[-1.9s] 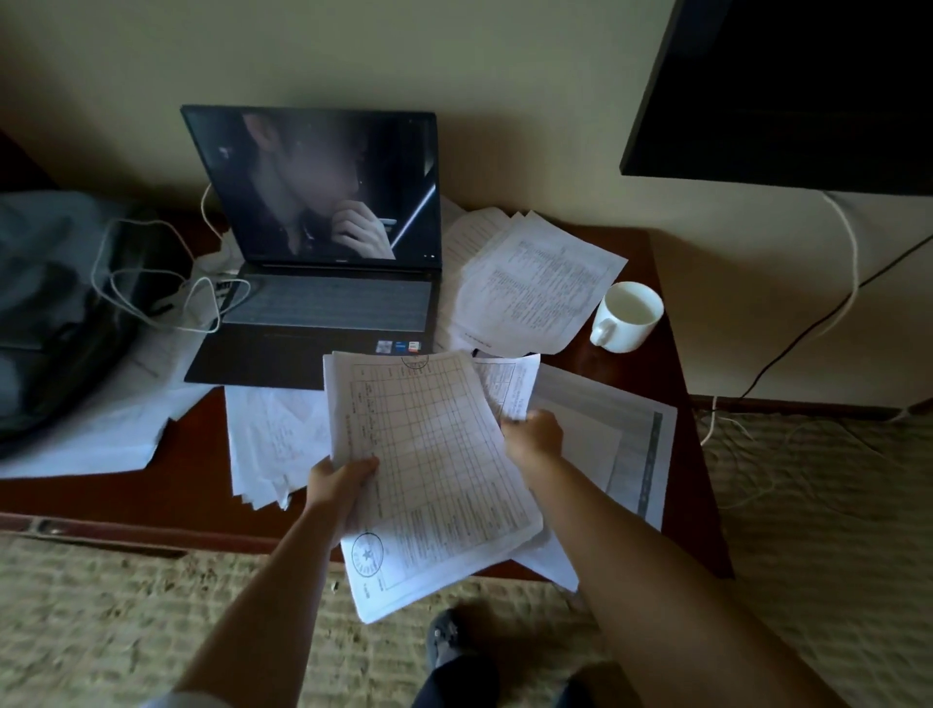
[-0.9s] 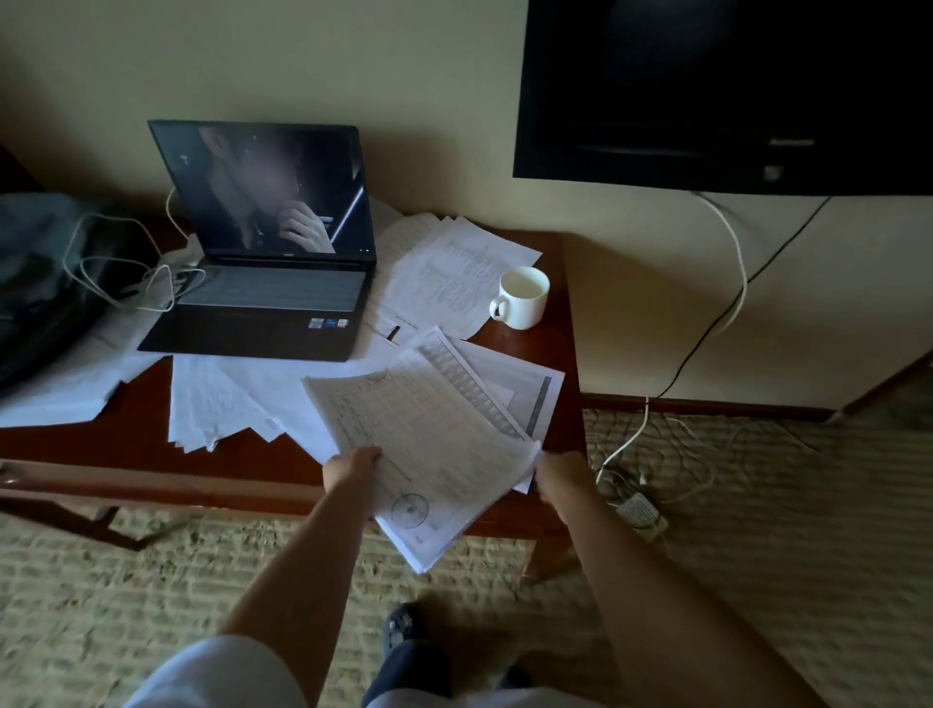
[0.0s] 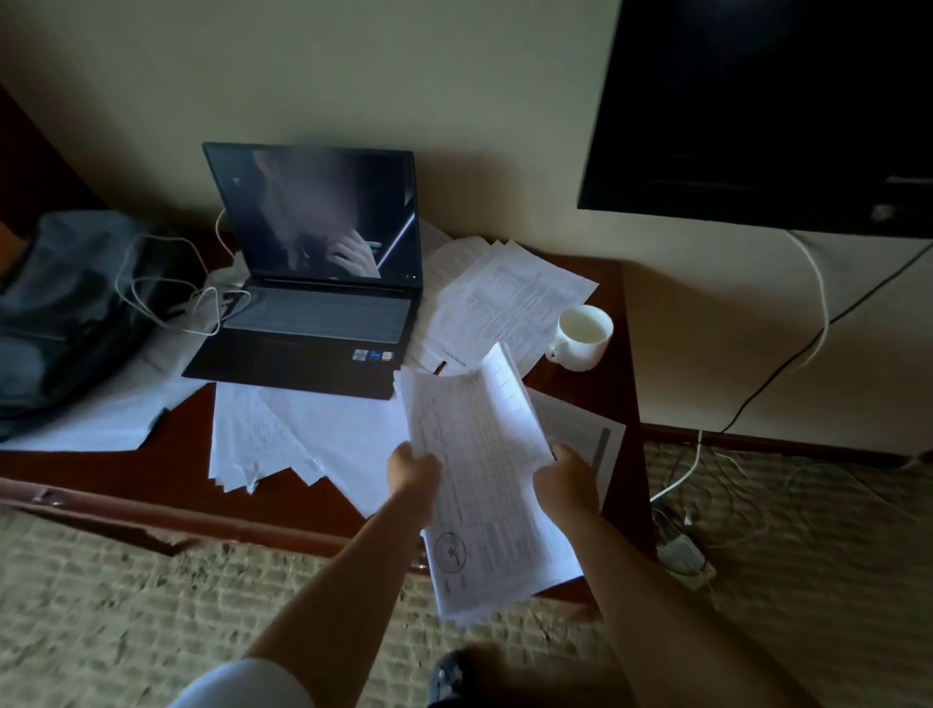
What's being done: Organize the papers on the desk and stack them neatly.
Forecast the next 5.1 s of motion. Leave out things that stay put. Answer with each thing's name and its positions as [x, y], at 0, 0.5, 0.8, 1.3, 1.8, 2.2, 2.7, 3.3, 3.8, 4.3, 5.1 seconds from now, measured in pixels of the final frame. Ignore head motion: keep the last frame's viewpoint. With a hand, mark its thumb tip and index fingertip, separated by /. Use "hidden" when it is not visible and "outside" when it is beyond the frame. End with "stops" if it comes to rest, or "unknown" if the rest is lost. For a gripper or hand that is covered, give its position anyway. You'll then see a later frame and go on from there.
stack of printed forms: [481, 482] [459, 387] [473, 373] [425, 388] [447, 451] [500, 513] [496, 555] [533, 412] [510, 400] [444, 412] [380, 351]
left hand: [428, 466]/[425, 444] [397, 407]/[380, 388] [393, 392]/[389, 385] [384, 400]/[383, 397] [415, 459]/[408, 458] [452, 500]/[440, 502] [438, 543]/[428, 540] [478, 452]/[456, 440] [463, 432]/[455, 442] [386, 420]/[395, 414] [324, 362]/[325, 340]
right hand: [548, 477]/[537, 464] [532, 446]/[527, 412] [523, 408]/[541, 365] [500, 405]/[500, 395] [499, 438]/[516, 430] [554, 523]/[554, 519] [546, 539]/[547, 540] [588, 460]/[606, 433] [561, 432]/[581, 420] [507, 414]/[502, 407] [435, 376]/[430, 369]

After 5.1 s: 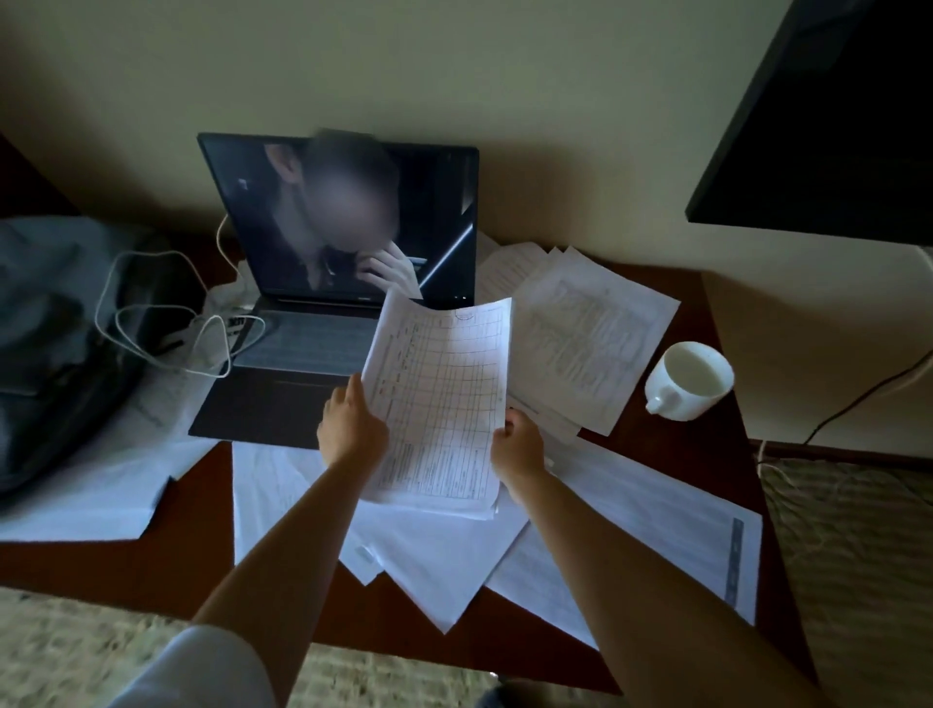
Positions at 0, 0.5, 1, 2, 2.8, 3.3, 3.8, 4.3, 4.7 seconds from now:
stack of printed forms: [437, 401] [435, 401] [410, 405] stops
blank white sheets: [437, 555] [437, 555] [455, 557] [649, 630] [671, 676] [771, 608] [600, 498] [496, 427] [430, 409]
table sheet with dark stripe: [649, 533] [649, 533] [649, 533] [658, 478] outside hidden hidden hidden hidden
left hand: [368, 417]/[366, 386] [382, 437]/[379, 394] [403, 554]/[379, 531] unknown
right hand: [505, 430]/[494, 417] [511, 439]/[506, 428] [535, 495]/[544, 448] [775, 589]/[758, 547] [725, 642]/[704, 615] [774, 601]/[750, 552] [665, 521]/[682, 456] [574, 436]/[589, 401] [501, 425]/[514, 388]

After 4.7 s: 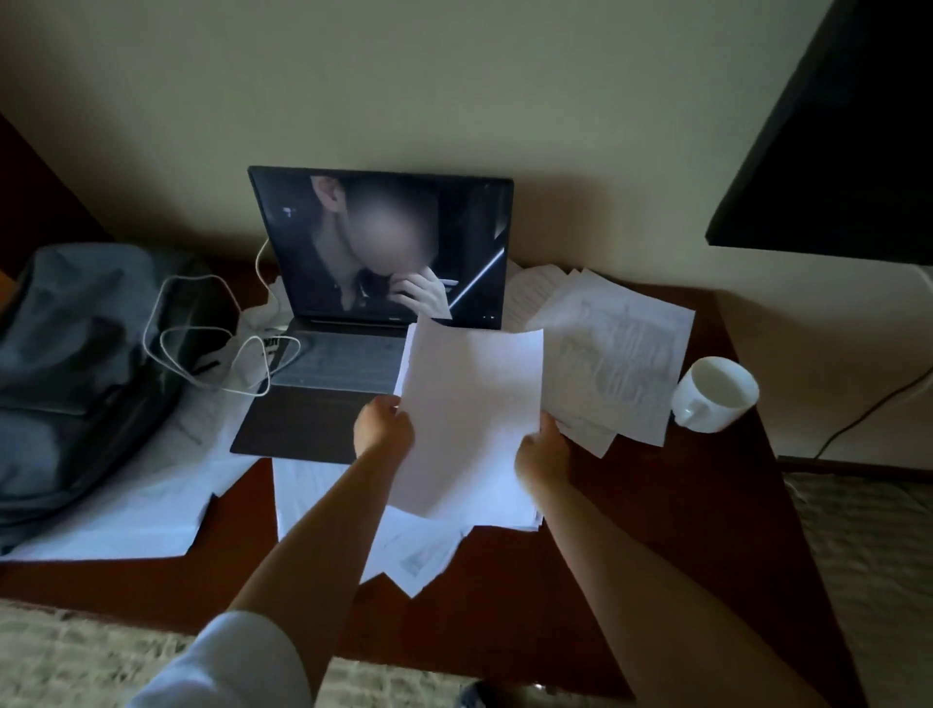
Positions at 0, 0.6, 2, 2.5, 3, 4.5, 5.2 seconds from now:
blank white sheets: [469, 423] [461, 423] [444, 419] [444, 419] [444, 419] [444, 419] hidden
text-printed sheets: [612, 355] [612, 355] [602, 341] [613, 314] [606, 443] [554, 453] [454, 419]
left hand: [397, 418]/[402, 404] [382, 423]/[384, 414] [532, 408]/[540, 382] [534, 382]/[530, 364] [553, 417]/[529, 415] [450, 454]/[466, 448] [378, 406]/[390, 405]
right hand: [536, 438]/[546, 403] [531, 433]/[534, 408] [604, 388]/[617, 399] [653, 380]/[664, 351] [689, 463]/[681, 446] [624, 455]/[636, 418] [517, 423]/[536, 406]

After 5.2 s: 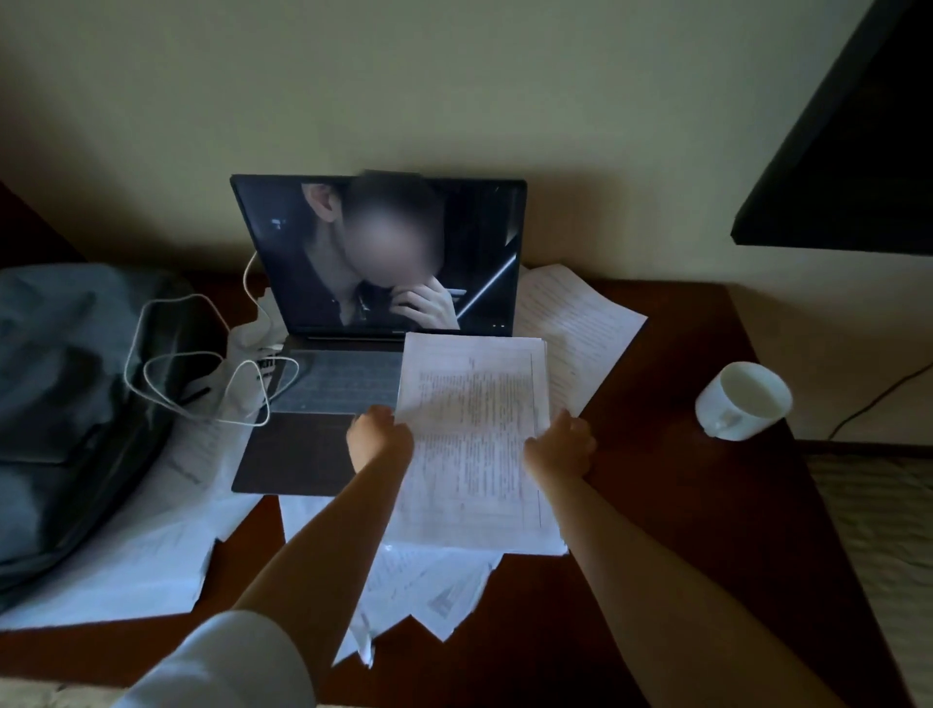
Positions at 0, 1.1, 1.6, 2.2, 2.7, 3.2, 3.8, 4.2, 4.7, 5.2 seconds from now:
stack of printed forms: [472, 441] [477, 442] [477, 442] [477, 442] [500, 450] [525, 463] [611, 595] [641, 657] [620, 612] [624, 455]
text-printed sheets: [472, 441] [477, 442] [477, 442] [477, 442] [500, 450] [525, 463] [611, 589] [640, 642] [615, 592] [624, 455]
handwritten sheets with torn corner: [394, 577] [376, 588] [340, 583] [353, 562] [437, 638] [536, 698] outside outside outside hidden
left hand: [390, 432]/[401, 429] [385, 606]/[376, 561] [374, 550]/[386, 545] [400, 490]/[403, 498] [404, 492]/[413, 484] [480, 574]/[482, 560] outside/[521, 703] outside [574, 619]/[541, 603] [553, 528]/[526, 495]

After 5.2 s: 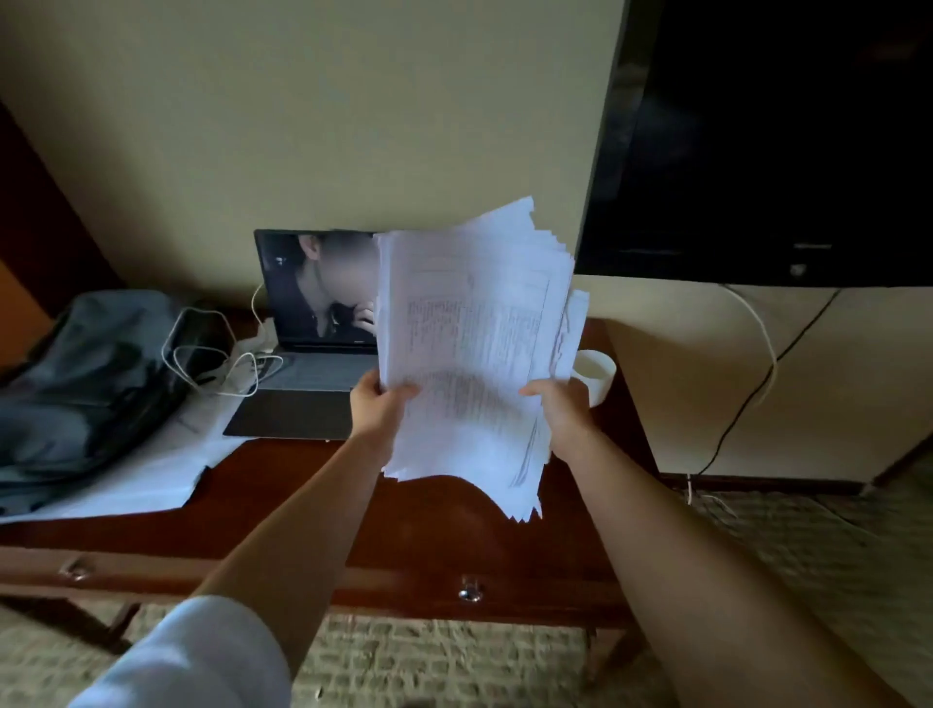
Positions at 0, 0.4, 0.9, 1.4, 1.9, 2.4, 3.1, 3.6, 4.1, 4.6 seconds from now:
stack of printed forms: [469, 365] [460, 404] [455, 395] [461, 360] [441, 391] [426, 466] [421, 524] [427, 531] [419, 520] [375, 297]
text-printed sheets: [469, 365] [460, 404] [455, 402] [461, 363] [442, 398] [426, 480] hidden hidden hidden hidden
left hand: [417, 391]/[405, 378] [417, 391]/[390, 362] [408, 342]/[372, 311] [387, 290]/[388, 305] [400, 318]/[377, 316] [400, 363]/[379, 352] [372, 406]/[362, 406] [376, 428]/[370, 413] [376, 470]/[368, 457] [350, 288]/[310, 278]
right hand: [519, 389]/[529, 389] [515, 392]/[552, 360] [532, 354]/[564, 322] [522, 371]/[527, 337] [513, 351]/[532, 341] [496, 363]/[503, 345] [436, 493]/[472, 452] [438, 488]/[472, 450] [462, 464]/[475, 461] [434, 312]/[464, 309]

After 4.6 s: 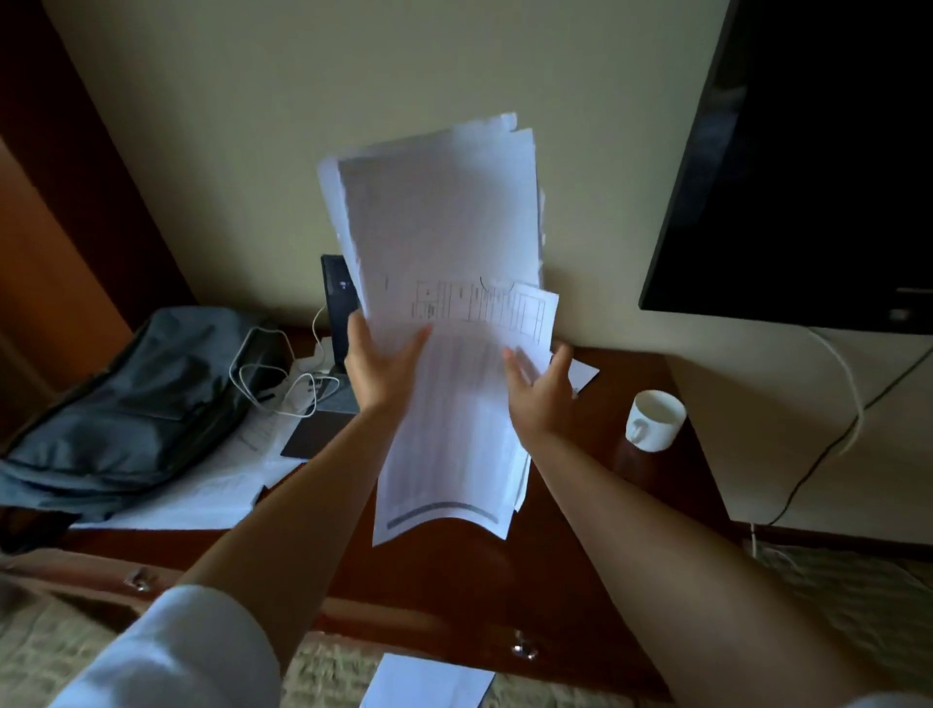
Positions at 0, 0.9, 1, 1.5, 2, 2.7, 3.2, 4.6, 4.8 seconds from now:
stack of printed forms: [449, 336] [454, 415] [454, 416] [463, 412] [463, 443] [527, 518] [532, 511] stops
left hand: [425, 325]/[386, 313] [386, 328]/[384, 367] [377, 332]/[379, 369] [414, 352]/[361, 316] [416, 446]/[410, 436] [442, 542]/[444, 514] [351, 669]/[363, 652] outside/[392, 699] outside/[389, 698]
right hand: [506, 352]/[535, 349] [514, 355]/[537, 337] [507, 370]/[535, 353] [517, 387]/[518, 372] [515, 464]/[517, 441] [540, 537]/[558, 496] [414, 685]/[406, 675] outside outside/[452, 707]

